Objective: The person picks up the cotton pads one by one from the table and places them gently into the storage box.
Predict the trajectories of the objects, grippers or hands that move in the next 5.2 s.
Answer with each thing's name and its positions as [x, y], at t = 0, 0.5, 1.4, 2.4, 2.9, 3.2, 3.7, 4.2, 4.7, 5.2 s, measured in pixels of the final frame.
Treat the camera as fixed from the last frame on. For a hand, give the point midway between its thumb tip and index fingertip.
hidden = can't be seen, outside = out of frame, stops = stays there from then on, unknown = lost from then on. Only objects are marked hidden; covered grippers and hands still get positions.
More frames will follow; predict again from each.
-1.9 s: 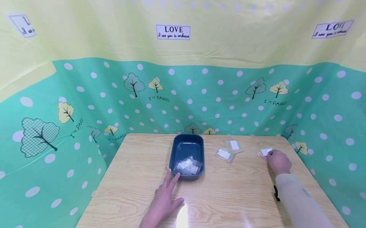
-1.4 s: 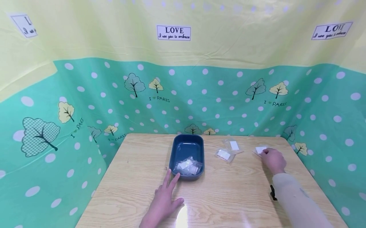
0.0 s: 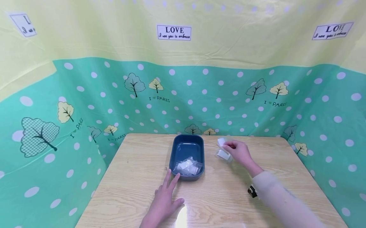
white cotton pad in clear wrapper: [222, 142] [205, 149] [191, 155] stops
white cotton pad in clear wrapper: [234, 146] [234, 146] [234, 146] [234, 146] [234, 146] [234, 146] [234, 146] [234, 146] [235, 146] [243, 147]
right hand: [223, 146] [205, 153] [191, 155] [191, 157] [190, 157] [192, 155] [222, 142] [237, 148] [236, 149] [242, 154]

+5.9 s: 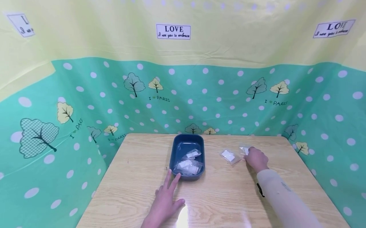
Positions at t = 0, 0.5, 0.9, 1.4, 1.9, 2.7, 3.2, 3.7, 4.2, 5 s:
white cotton pad in clear wrapper: [245, 150] [245, 151] [247, 149] [231, 139] [198, 145] [181, 155] [181, 159] stops
right hand: [248, 155] [247, 155] [248, 149] [232, 140] [200, 148] [184, 157] [185, 158] [191, 156] stops

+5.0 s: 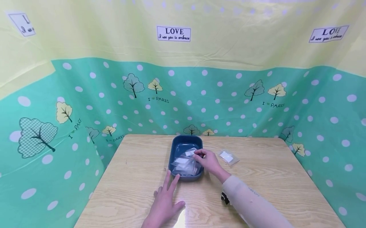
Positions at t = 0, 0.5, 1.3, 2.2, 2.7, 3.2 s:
white cotton pad in clear wrapper: [228, 157] [227, 156] [226, 155] [221, 148] [199, 147] [188, 151]
right hand: [192, 156] [207, 145] [227, 154] [224, 147] [201, 146] [195, 150]

